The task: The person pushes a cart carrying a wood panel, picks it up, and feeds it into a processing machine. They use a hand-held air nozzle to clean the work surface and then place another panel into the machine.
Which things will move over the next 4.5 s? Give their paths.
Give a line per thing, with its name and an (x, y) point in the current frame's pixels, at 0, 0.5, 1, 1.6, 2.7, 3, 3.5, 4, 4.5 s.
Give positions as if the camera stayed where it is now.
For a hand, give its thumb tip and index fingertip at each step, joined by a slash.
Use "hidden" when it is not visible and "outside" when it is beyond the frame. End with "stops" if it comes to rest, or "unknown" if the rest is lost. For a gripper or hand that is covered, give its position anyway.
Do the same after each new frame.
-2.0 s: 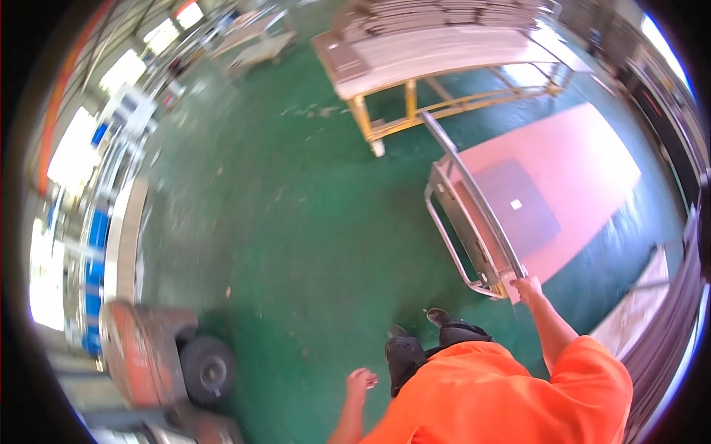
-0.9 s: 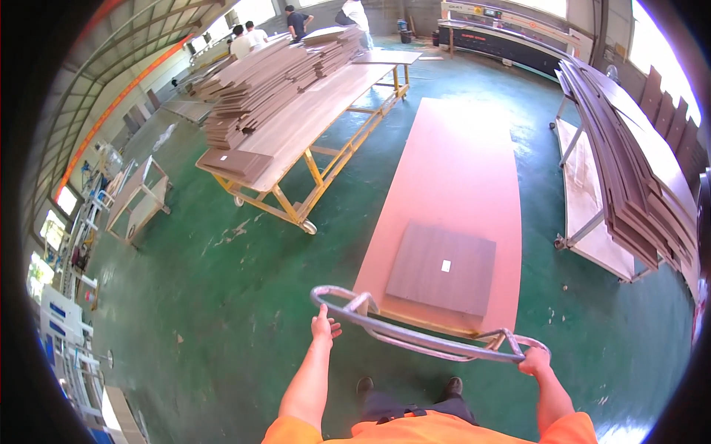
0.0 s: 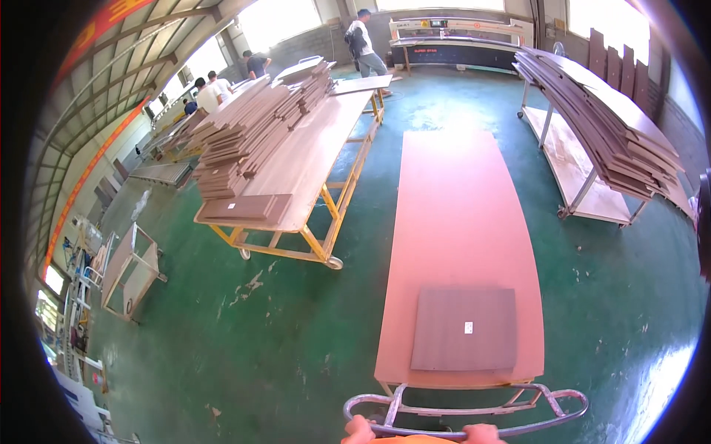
flatbed cart with pink deck and metal handle: (463, 266) (425, 269) (409, 247) (422, 202) (464, 143) (478, 139) (481, 136) (433, 139) (433, 139)
left hand: (361, 418)/(363, 417) (305, 391)/(307, 392) (267, 324)/(266, 324) (306, 259)/(287, 257) (432, 166)/(413, 164) (458, 163)/(450, 154) (475, 171)/(469, 158) (409, 190)/(406, 191) (388, 157)/(385, 161)
right hand: (461, 438)/(466, 436) (370, 430)/(378, 431) (321, 375)/(325, 374) (347, 282)/(352, 280) (469, 177)/(478, 180) (508, 166)/(509, 168) (527, 176)/(528, 177) (483, 161)/(484, 160) (456, 151)/(459, 153)

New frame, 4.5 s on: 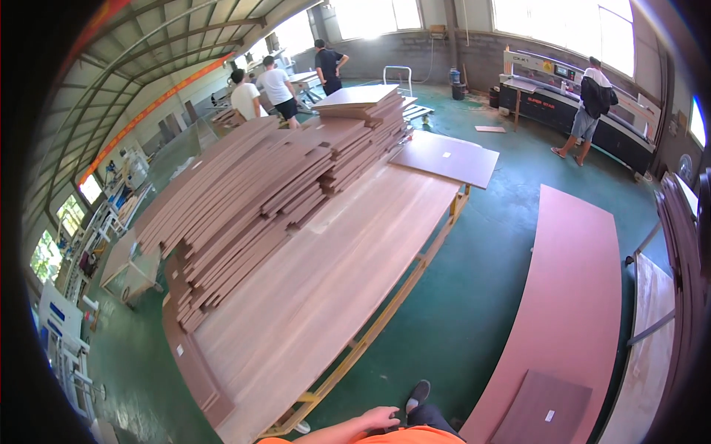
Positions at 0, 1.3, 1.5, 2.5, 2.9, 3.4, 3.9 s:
brown square wood panel with label: (358, 97) (358, 97) (358, 97) (358, 97) (366, 97) (411, 102) (434, 95)
left hand: (398, 421)/(396, 410) (461, 204)/(454, 209) (464, 202)/(463, 208) (491, 207)/(493, 214) (484, 194)/(483, 199) (438, 147)/(438, 153) (444, 114)/(438, 113)
right hand: outside (531, 215)/(529, 217) (513, 171)/(512, 174) (390, 100)/(390, 106) (384, 99)/(388, 106) (444, 100)/(436, 103) (476, 95)/(466, 95)

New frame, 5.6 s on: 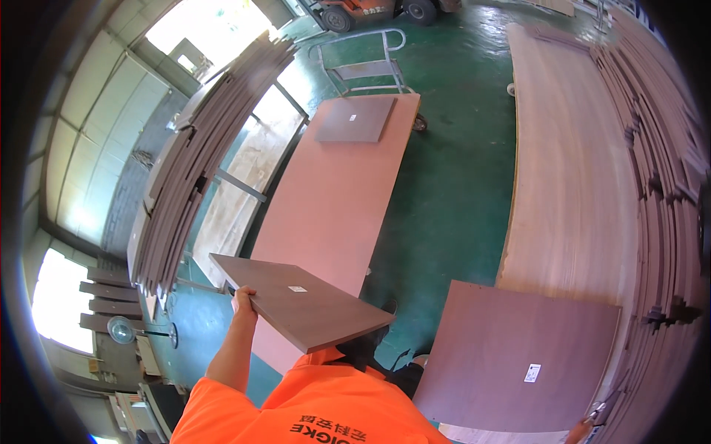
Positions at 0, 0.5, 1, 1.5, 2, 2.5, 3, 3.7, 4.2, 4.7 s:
brown square wood panel with label: (302, 300) (297, 225) (285, 192) (303, 172) (314, 152) (318, 150) (321, 157) (332, 134) (400, 53) (523, 125)
air nozzle gun with hose: (598, 412) (466, 344) (450, 183) (438, 113) (420, 121) (425, 132) (437, 116) (463, 179) (474, 276) (353, 345)
left hand: (253, 290)/(252, 288) (285, 244)/(287, 244) (275, 217)/(277, 218) (294, 196)/(295, 200) (313, 174)/(313, 177) (322, 168)/(322, 172) (327, 174)/(327, 178) (329, 150)/(327, 152) (357, 52)/(365, 52) (488, 56)/(508, 68)
right hand: (588, 412)/(588, 413) (455, 360)/(452, 361) (427, 189)/(433, 189) (424, 112)/(429, 121) (408, 112)/(413, 120) (416, 123)/(422, 129) (425, 113)/(427, 120) (454, 173)/(448, 187) (467, 269)/(450, 266) (347, 341)/(347, 325)

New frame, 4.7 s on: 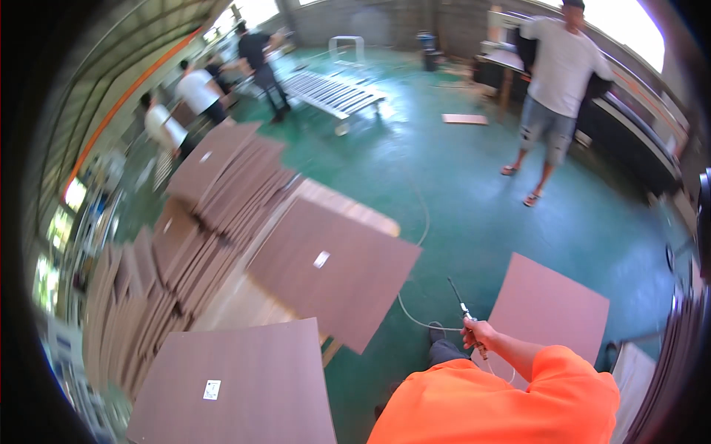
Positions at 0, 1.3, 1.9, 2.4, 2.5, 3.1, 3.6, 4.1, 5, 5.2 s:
brown square wood panel with label: (231, 391) (533, 161) (568, 102) (555, 59) (553, 56) (544, 51) (543, 57) (545, 62) stops
air nozzle gun with hose: (467, 315) (601, 237) (615, 161) (603, 109) (600, 105) (581, 80) (574, 74) (566, 72) (570, 75) (571, 75)
left hand: (211, 435)/(209, 424) (521, 157)/(520, 161) (558, 102)/(557, 102) (550, 61)/(548, 61) (546, 57)/(544, 58) (539, 53)/(538, 54) (544, 62)/(544, 64) stops
right hand: (468, 319)/(466, 334) (600, 235)/(590, 238) (620, 159)/(612, 165) (605, 108)/(601, 113) (602, 104)/(597, 109) (582, 80)/(582, 84) (575, 73)/(573, 76) (567, 71)/(566, 74) (571, 74)/(568, 77) (572, 74)/(569, 77)

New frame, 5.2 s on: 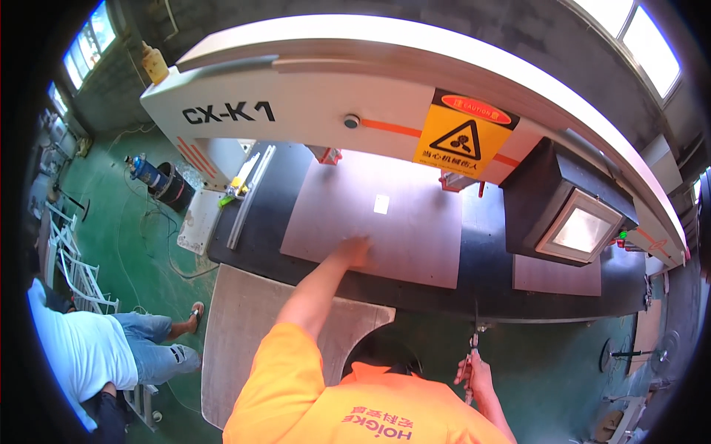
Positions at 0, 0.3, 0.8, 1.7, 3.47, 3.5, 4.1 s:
air nozzle gun with hose: (474, 343) (470, 368) (497, 392) (535, 395) (600, 315) (602, 312) (604, 302)
brown rectangular wood panel with label: (557, 274) (557, 274) (557, 274) (557, 274) (570, 272) (569, 272) (566, 258)
left hand: (374, 258)/(377, 236) (350, 128)/(359, 139) (378, 179)/(380, 193) (517, 319)/(519, 303) (553, 321)/(558, 300) (553, 320)/(558, 298) (554, 296)/(558, 276)
right hand: (478, 353)/(462, 367) (475, 377)/(458, 388) (499, 399)/(480, 407) (541, 400)/(533, 411) (602, 320)/(597, 330) (605, 317)/(599, 327) (607, 307)/(598, 315)

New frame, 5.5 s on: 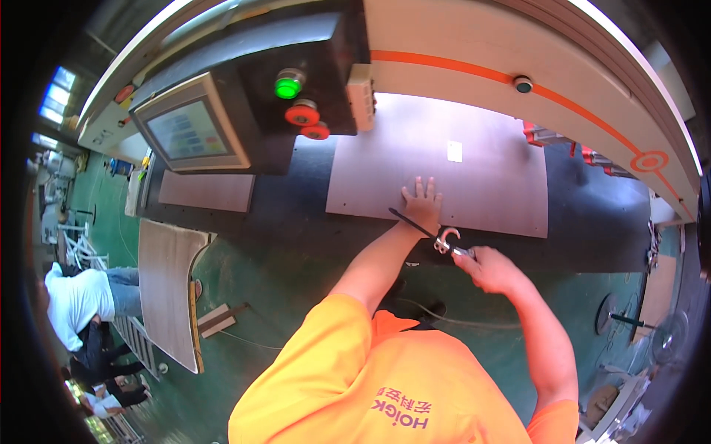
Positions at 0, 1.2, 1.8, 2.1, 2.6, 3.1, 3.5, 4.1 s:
air nozzle gun with hose: (447, 245) (475, 335) (366, 345) (366, 328) (309, 327) (308, 312) stops
left hand: (436, 224)/(437, 193) (383, 306)/(386, 286) (306, 362)/(304, 358) (302, 340)/(300, 326) (256, 339)/(255, 336) (259, 330)/(258, 325) stops
right hand: (458, 258)/(473, 271) (484, 334)/(460, 346) (370, 357)/(376, 368) (366, 339)/(368, 353) (313, 339)/(317, 354) (312, 322)/(312, 335) stops

